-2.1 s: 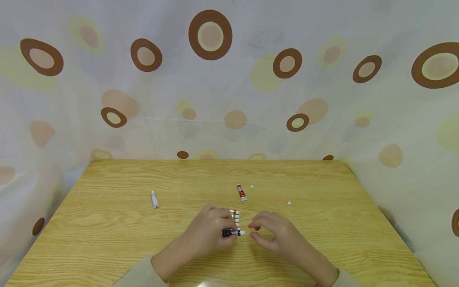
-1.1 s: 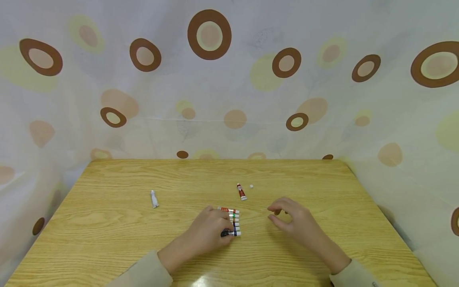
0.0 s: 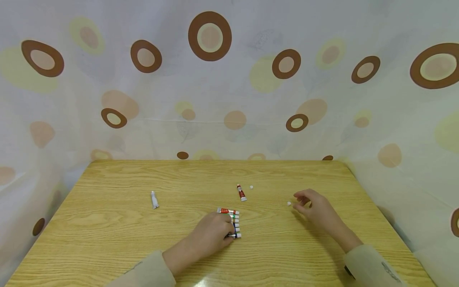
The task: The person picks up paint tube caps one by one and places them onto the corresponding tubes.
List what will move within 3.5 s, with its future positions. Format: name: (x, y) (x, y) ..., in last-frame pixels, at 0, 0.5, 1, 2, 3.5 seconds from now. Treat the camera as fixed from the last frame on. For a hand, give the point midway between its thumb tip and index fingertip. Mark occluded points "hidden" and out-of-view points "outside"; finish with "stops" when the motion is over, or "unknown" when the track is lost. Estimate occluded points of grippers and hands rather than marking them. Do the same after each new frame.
left hand: (237, 234) (237, 232) (238, 231) (246, 191) (247, 193)
right hand: (296, 199) (290, 203) (290, 204) (294, 204) (290, 208)

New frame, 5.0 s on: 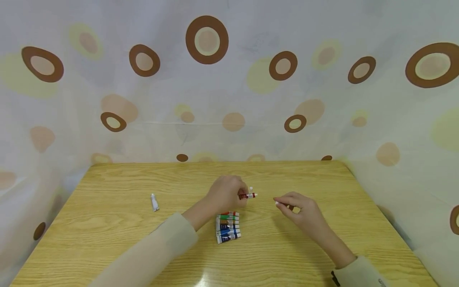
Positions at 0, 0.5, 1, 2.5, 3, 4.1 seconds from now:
dark red paint tube: (245, 196) (245, 205) (242, 212) (231, 240) stops
small white tube cap: (277, 203) (269, 206) (259, 212) (245, 240) stops
left hand: (249, 197) (249, 204) (246, 210) (237, 238) stops
right hand: (279, 201) (271, 205) (262, 210) (249, 238) stops

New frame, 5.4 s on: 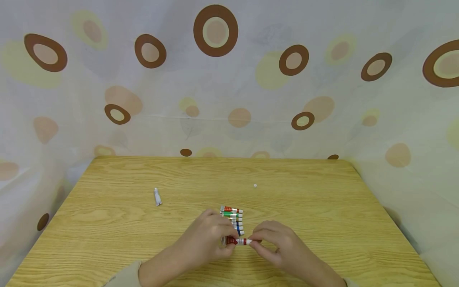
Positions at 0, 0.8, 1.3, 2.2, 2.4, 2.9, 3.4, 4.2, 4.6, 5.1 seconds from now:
right hand: (253, 240) (253, 239) (252, 238) (253, 239) (253, 238) (253, 239) (261, 225) (267, 189) (264, 183) (259, 185)

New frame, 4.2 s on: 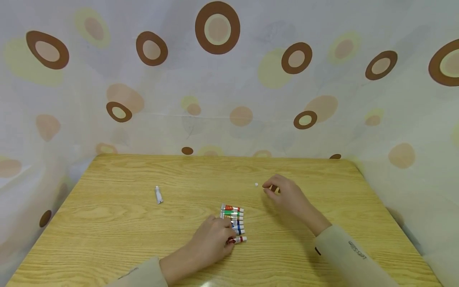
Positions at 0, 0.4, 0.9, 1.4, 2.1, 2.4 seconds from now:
small white tube cap: (256, 184) (256, 184) (256, 184) (255, 189) (258, 194) (261, 194)
left hand: (239, 237) (238, 238) (237, 238) (238, 237) (228, 222) (215, 213)
right hand: (268, 188) (265, 182) (260, 184) (258, 189) (261, 194) (263, 194)

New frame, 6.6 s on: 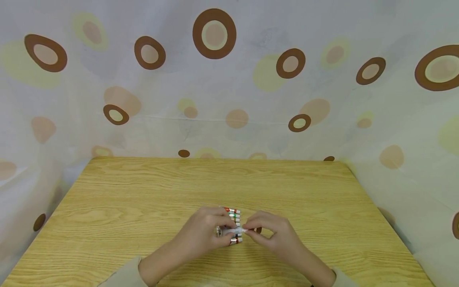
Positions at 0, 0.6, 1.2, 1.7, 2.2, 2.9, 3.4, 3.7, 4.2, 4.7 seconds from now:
white paint tube: (232, 231) (232, 233) (231, 234) (232, 234) (233, 236) (232, 236) (231, 238) (231, 236) (234, 240) (234, 242)
small white tube cap: (245, 230) (245, 232) (245, 232) (246, 233) (245, 235) (245, 235) (244, 237) (244, 235) (246, 240) (247, 241)
left hand: (240, 230) (240, 232) (238, 232) (238, 232) (240, 233) (240, 234) (239, 235) (239, 235) (242, 238) (241, 240)
right hand: (249, 228) (249, 231) (248, 229) (250, 232) (250, 233) (250, 233) (250, 234) (250, 235) (252, 237) (252, 239)

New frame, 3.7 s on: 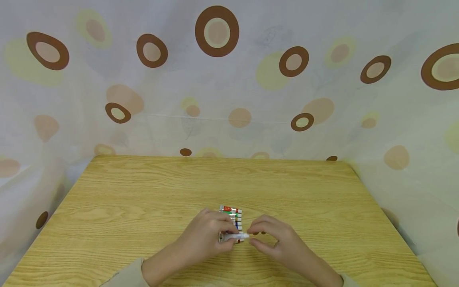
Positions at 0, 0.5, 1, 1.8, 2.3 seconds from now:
white paint tube: (233, 236) (235, 240) (236, 242) (239, 243) (238, 245)

